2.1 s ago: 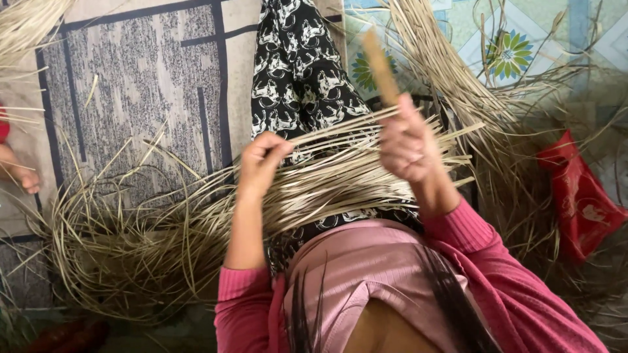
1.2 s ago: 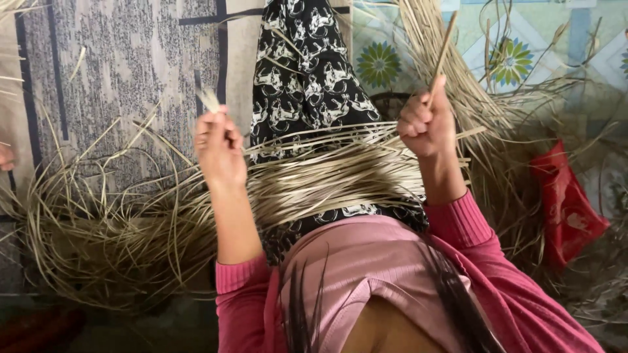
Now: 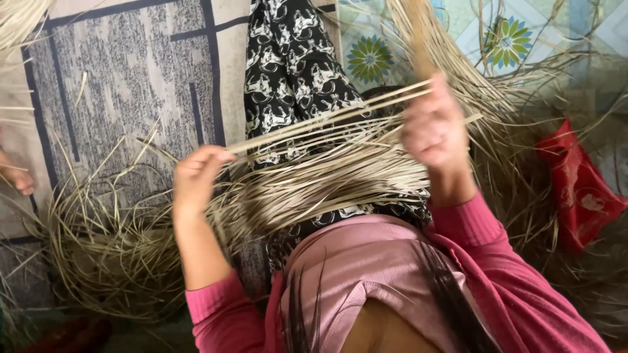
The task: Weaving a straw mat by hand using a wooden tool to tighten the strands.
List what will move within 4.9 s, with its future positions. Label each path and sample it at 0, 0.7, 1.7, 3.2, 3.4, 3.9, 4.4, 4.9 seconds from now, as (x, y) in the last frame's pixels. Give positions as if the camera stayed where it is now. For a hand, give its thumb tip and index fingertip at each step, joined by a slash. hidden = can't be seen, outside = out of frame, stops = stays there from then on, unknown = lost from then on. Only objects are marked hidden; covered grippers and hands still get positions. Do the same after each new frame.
flat wooden scraper stick: (421, 44) (350, 81) (294, 124) (469, 76) (462, 76) (494, 49) (407, 76) (362, 92)
long folded straw strip: (329, 119) (329, 150) (159, 157) hidden hidden hidden hidden hidden
large bundle of straw strips: (304, 183) (304, 183) (304, 183) (304, 183) (304, 183) (339, 171) (344, 165) (344, 165)
left hand: (223, 153)/(229, 155) (309, 165)/(310, 162) (132, 172)/(125, 170) (142, 219)/(91, 230) (226, 130)/(216, 114) (333, 165)/(352, 143) (328, 45)/(312, 18) (378, 90)/(375, 89)
right hand: (438, 71)/(440, 91) (348, 116)/(350, 131) (302, 159)/(301, 171) (430, 113)/(432, 116) (424, 112)/(429, 117) (473, 78)/(469, 75) (406, 104)/(404, 108) (403, 113)/(398, 115)

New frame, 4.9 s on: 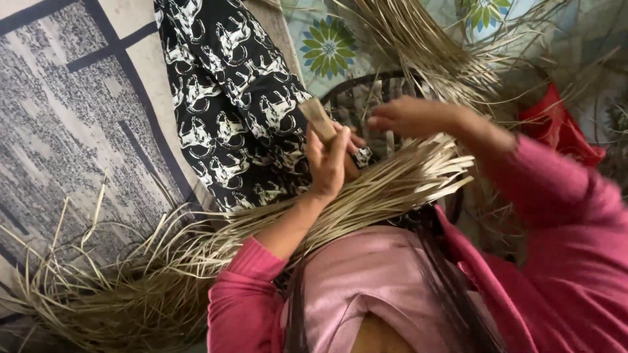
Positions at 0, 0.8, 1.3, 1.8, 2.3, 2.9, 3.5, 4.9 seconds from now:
flat wooden scraper stick: (327, 134) (325, 139) (324, 134) (295, 16) (287, 35) outside (402, 32) (390, 113)
long folded straw strip: hidden hidden hidden hidden hidden (364, 33) (281, 54) (346, 81)
left hand: (346, 130)/(342, 128) (337, 137)/(337, 129) (322, 123)/(328, 105) (266, 86)/(259, 55) (363, 240)/(365, 204) (358, 137)/(329, 84) (216, 56)/(228, 52) (351, 77)/(371, 84)
right hand: (377, 130)/(371, 127) (367, 139)/(341, 139) (376, 61)/(354, 46) (315, 63)/(313, 54) (305, 45)/(303, 37) (382, 59)/(385, 46) (393, 72)/(398, 65) (385, 139)/(408, 150)

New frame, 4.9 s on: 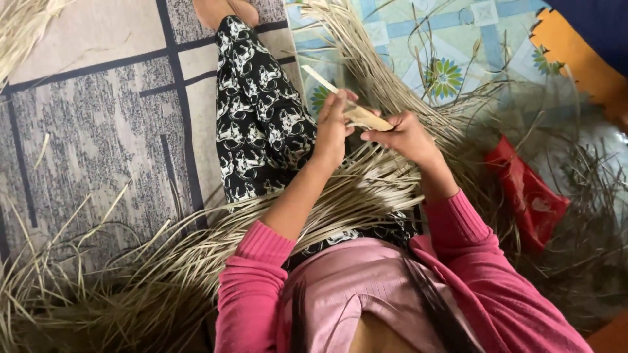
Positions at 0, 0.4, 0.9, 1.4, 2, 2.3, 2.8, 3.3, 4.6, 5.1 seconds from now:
flat wooden scraper stick: (369, 119) (400, 114) (477, 83) (342, 105) (345, 82) (325, 101) (329, 112) (511, 52) (456, 55) (336, 103)
long folded straw strip: (339, 95) (302, 104) (149, 106) (239, 123) (334, 117) (341, 116) (335, 134) (243, 96) (260, 81) (355, 117)
left hand: (342, 91)/(355, 99) (259, 80)/(269, 82) outside (221, 145)/(230, 145) (315, 136)/(312, 137) (324, 138)/(322, 138) (321, 144)/(324, 142) (240, 121)/(244, 121) (243, 106)/(245, 108) (337, 133)/(336, 135)
right hand: (366, 138)/(383, 146) (403, 132)/(412, 135) (453, 107)/(459, 98) (350, 122)/(339, 127) (346, 103)/(344, 124) (327, 121)/(327, 137) (341, 123)/(345, 152) (480, 75)/(484, 80) (423, 97)/(430, 103) (350, 119)/(348, 142)

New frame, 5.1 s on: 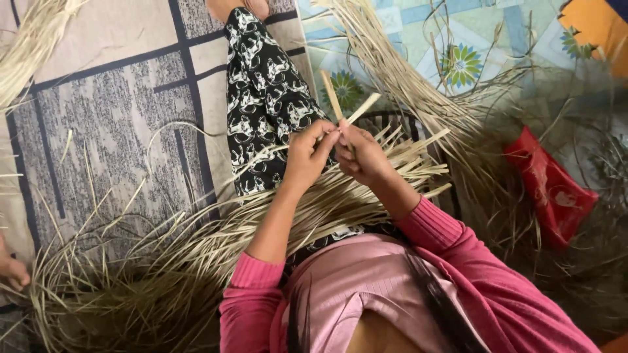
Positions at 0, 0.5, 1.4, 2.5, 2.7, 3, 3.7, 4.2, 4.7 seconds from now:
flat wooden scraper stick: (334, 103) (450, 71) (284, 50) (222, 102) (235, 82) (326, 2) (358, 7) (294, 89) (296, 119)
long folded straw strip: (353, 116) (103, 71) (264, 104) (257, 120) (250, 125) (262, 82) (187, 77) (285, 133) (270, 178)
left hand: (335, 133)/(335, 135) (100, 120)/(103, 118) (239, 133)/(243, 133) (241, 137)/(240, 134) (238, 141)/(237, 138) (170, 131)/(174, 128) (194, 114)/(191, 108) (270, 157)/(263, 145) (244, 207)/(241, 194)
right hand: (349, 118)/(347, 141) (454, 83)/(445, 100) (296, 73)/(301, 81) (243, 118)/(257, 141) (257, 90)/(270, 121) (347, 18)/(343, 49) outside/(382, 13) (309, 121)/(308, 104) (314, 156)/(317, 144)

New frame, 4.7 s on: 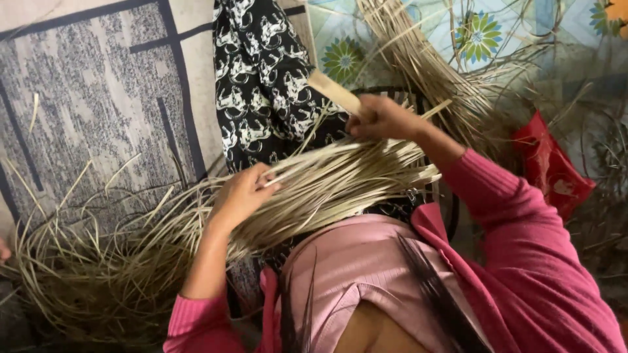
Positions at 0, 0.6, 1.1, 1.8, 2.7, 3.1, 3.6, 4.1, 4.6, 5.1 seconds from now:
flat wooden scraper stick: (337, 94) (355, 121) (368, 85) (399, 118) (395, 83) (310, 135) (338, 117) (444, 80) (413, 51) (337, 100)
long folded straw strip: (304, 160) (267, 106) (212, 129) (308, 104) (256, 105) (259, 116) (294, 133) (275, 137) (247, 148) (276, 111)
left hand: (275, 191)/(270, 175) (212, 222)/(202, 203) (153, 200)/(147, 193) (297, 151)/(287, 151) (240, 157)/(246, 157) (254, 156)/(262, 157) (293, 166)/(283, 154) (236, 204)/(229, 193) (201, 214)/(187, 220) (238, 171)/(229, 158)
right hand: (354, 138)/(357, 124) (359, 155)/(376, 146) (350, 136)/(365, 127) (403, 162)/(416, 152) (383, 131)/(390, 119) (327, 164)/(334, 147) (345, 164)/(345, 149) (439, 124)/(441, 114) (399, 96)/(408, 82) (350, 128)/(353, 118)

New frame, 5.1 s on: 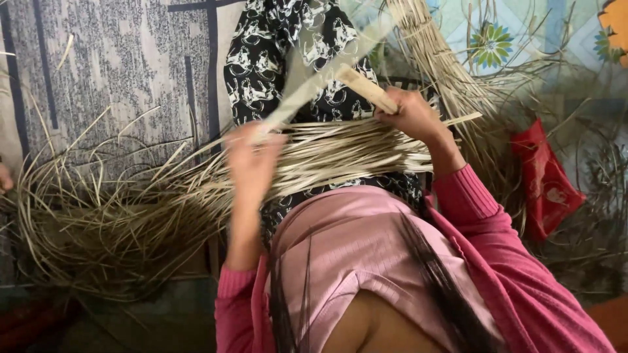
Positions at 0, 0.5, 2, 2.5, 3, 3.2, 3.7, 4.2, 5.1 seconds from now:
flat wooden scraper stick: (368, 90) (388, 86) (423, 53) (405, 36) outside outside (380, 56) (371, 66) (429, 33)
long folded straw strip: (309, 88) (326, 98) (413, 103) (414, 66) (410, 77) (409, 37) (419, 99) (410, 91) (435, 67)
left hand: (261, 143)/(254, 129) (297, 146)/(286, 132) (386, 114)/(388, 126) (375, 94)/(382, 98) (350, 101)/(349, 103) (334, 80)/(335, 80) (371, 105)/(372, 95) (368, 107)/(369, 111) (341, 108)/(332, 97)
right hand: (375, 121)/(380, 110) (380, 135)/(387, 120) (444, 69)/(440, 103) (401, 82)/(407, 98) (505, 1)/(492, 42) outside/(522, 27) (381, 78)/(380, 107) (377, 94)/(366, 106) (426, 64)/(416, 100)

